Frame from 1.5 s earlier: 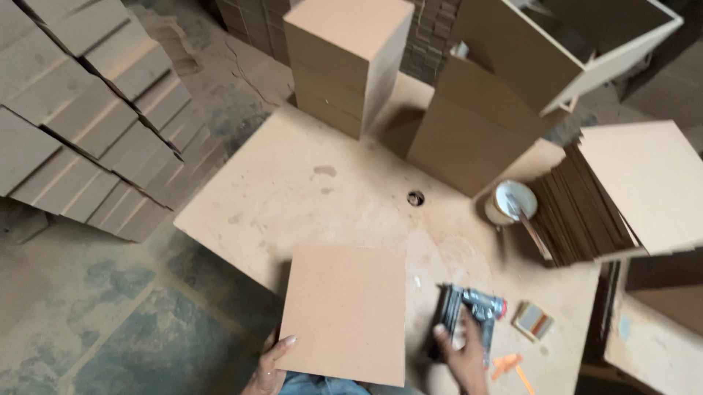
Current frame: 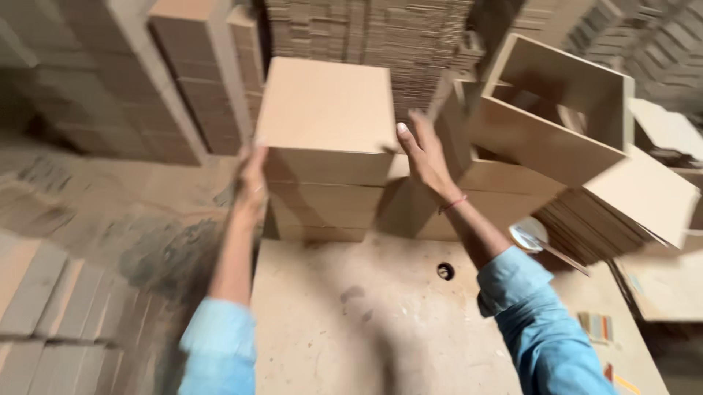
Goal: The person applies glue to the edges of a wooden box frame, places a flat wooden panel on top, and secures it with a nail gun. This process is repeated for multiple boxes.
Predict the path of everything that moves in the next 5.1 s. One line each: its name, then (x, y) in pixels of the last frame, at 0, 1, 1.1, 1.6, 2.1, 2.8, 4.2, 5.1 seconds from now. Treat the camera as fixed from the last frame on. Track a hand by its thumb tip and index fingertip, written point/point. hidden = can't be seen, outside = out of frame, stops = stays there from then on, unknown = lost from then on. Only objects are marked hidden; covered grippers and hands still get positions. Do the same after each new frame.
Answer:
closed wooden box: (326, 118) (341, 151) stops
square wooden box frame: (555, 110) (426, 366) (431, 381) (452, 392) (456, 393) (441, 393) outside outside
glue spreader knife: (555, 251) (555, 251) (555, 251) (569, 242) (556, 265) (499, 339) outside outside
left hand: (259, 143)/(253, 138) outside/(392, 378) outside/(390, 389) outside/(396, 375) outside/(392, 373) (391, 388)/(386, 353) outside/(366, 368) outside
right hand: (401, 129)/(410, 110) outside (568, 312)/(574, 306) (566, 244)/(567, 241) (562, 265)/(555, 269) (522, 353)/(507, 340) outside outside

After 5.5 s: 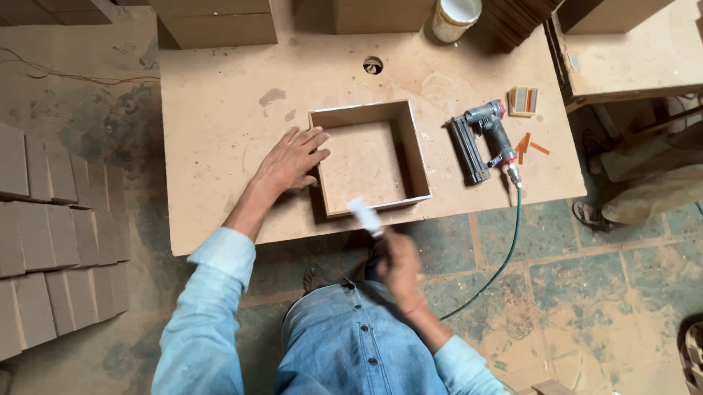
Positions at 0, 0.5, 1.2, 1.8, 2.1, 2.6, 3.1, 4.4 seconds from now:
square wooden box frame: (368, 158) (374, 155) (374, 155) (379, 150) (372, 152) (388, 136) (390, 135) (383, 149)
flat square wooden panel: outside outside outside outside outside outside outside (381, 139)
glue spreader knife: (373, 228) (436, 205) (363, 230) (499, 16) (493, 1) (495, 12) stops
left hand: (312, 179)/(326, 150) (390, 208)/(379, 197) (286, 199)/(283, 197) (373, 207)/(367, 181) (368, 212)/(360, 187) (397, 170)/(385, 155) (390, 184)/(381, 169) (365, 195)/(328, 160)
right hand: (388, 249)/(387, 231) (434, 224)/(443, 207) (378, 259)/(372, 228) (499, 39)/(498, 25) (469, 3)/outside outside outside (415, 130)/(419, 104)

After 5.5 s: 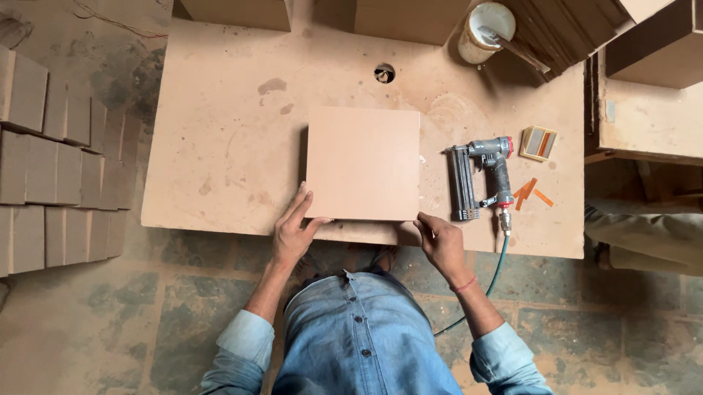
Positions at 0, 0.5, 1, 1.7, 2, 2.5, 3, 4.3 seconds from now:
gray and red nail gun: (480, 176) (480, 176) (480, 178) (453, 263) (447, 262) (408, 259) (393, 259) (375, 259)
left hand: (325, 219)/(310, 191) (322, 219)/(308, 194) (324, 220)/(308, 194) (329, 225)/(312, 201) (329, 225)/(313, 200) (321, 224)/(315, 199) (320, 224)/(315, 199) (294, 227)/(311, 201)
right hand: (414, 225)/(419, 215) (428, 229)/(424, 213) (480, 185)/(488, 182) (436, 282)/(443, 269) (431, 279)/(441, 275) (396, 281)/(406, 274) (381, 281)/(392, 274) (362, 277)/(373, 280)

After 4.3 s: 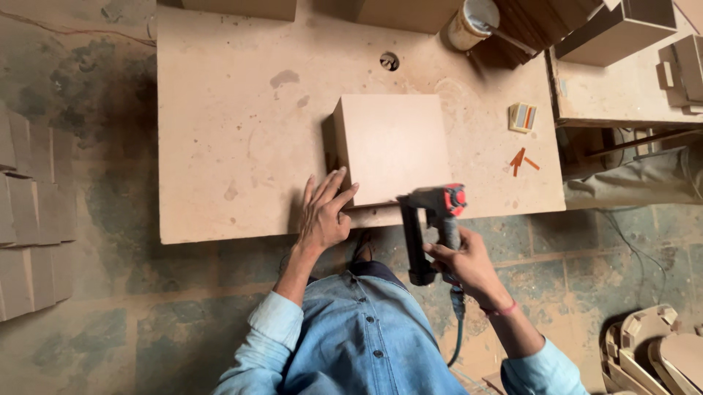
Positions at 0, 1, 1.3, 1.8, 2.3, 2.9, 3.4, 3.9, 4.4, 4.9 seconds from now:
square wooden box frame: (390, 153) (386, 170) (386, 168) (386, 165) (394, 162) (396, 161) (399, 164) (399, 163) (372, 196) (410, 164)
flat square wooden panel: (395, 148) (385, 166) (385, 164) (385, 161) (393, 157) (396, 156) (399, 158) (399, 158) (370, 192) (409, 160)
gray and red nail gun: (435, 227) (528, 159) (510, 119) (504, 118) (502, 153) (503, 157) (493, 189) (500, 184) (528, 162) (545, 152)
left hand: (340, 214)/(354, 186) (443, 145)/(433, 119) (445, 144)/(436, 119) (445, 143)/(435, 119) (440, 189)/(426, 170) (437, 189)/(424, 170) (440, 208)/(414, 196) (439, 210)/(415, 199) (333, 165)/(297, 158) (454, 123)/(434, 92)
right hand: (427, 245)/(435, 246) (519, 176)/(514, 165) (511, 137)/(500, 125) (509, 135)/(495, 125) (513, 167)/(498, 156) (514, 170)/(497, 158) (509, 200)/(496, 191) (509, 197)/(500, 188) (524, 180)/(527, 174) (541, 170)/(533, 161)

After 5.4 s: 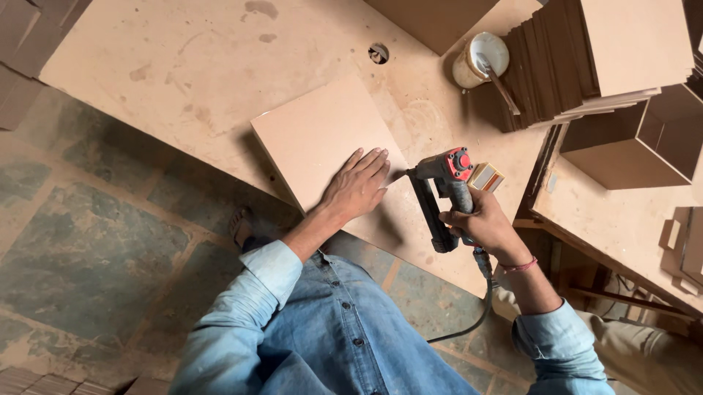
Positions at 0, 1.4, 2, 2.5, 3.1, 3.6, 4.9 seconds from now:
square wooden box frame: (328, 154) (332, 154) (332, 155) (334, 152) (356, 170) stops
flat square wooden panel: (330, 150) (335, 149) (336, 150) (336, 149) (361, 169) stops
gray and red nail gun: (445, 193) (388, 229) (377, 235) (392, 239) (402, 281) (395, 286) (311, 244)
left hand: (383, 192)/(385, 163) (329, 222)/(331, 204) (325, 225)/(325, 207) (306, 207)/(306, 173) (307, 212)/(304, 185) (303, 212)/(301, 189) (266, 200)/(299, 195)
right hand: (443, 217)/(443, 201) (398, 254)/(392, 232) (387, 262)/(385, 245) (393, 265)/(394, 252) (388, 303)/(394, 288) (379, 305)/(387, 293) (300, 270)/(312, 251)

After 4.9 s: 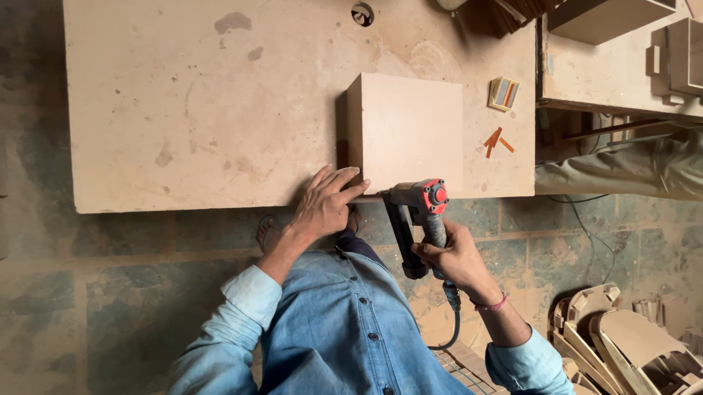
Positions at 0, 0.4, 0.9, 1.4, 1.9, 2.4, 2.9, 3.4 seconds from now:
square wooden box frame: (404, 139) (405, 139) (401, 142) (393, 139) (396, 100) (338, 119) (335, 123) (322, 122)
flat square wooden panel: (412, 136) (412, 136) (404, 138) (395, 135) (389, 65) (333, 122) (329, 122) (319, 122)
gray and red nail gun: (418, 222) (433, 224) (506, 157) (469, 104) stops
glue spreader knife: (507, 9) (507, 9) (507, 9) (507, 9) (507, 9) (507, 9) outside (488, 12)
left hand: (340, 201)/(368, 184) (341, 202)/(367, 184) (371, 167)/(344, 133) (349, 137)/(331, 128) (306, 109)/(309, 67) (294, 158)/(275, 128) (294, 156)/(276, 128) (283, 158)/(263, 129)
right hand: (418, 247)/(415, 226) (431, 246)/(433, 238) (499, 163)/(497, 155) (461, 103)/(467, 90) (475, 118)/(453, 85) (457, 41)/outside outside (485, 20)/(472, 20)

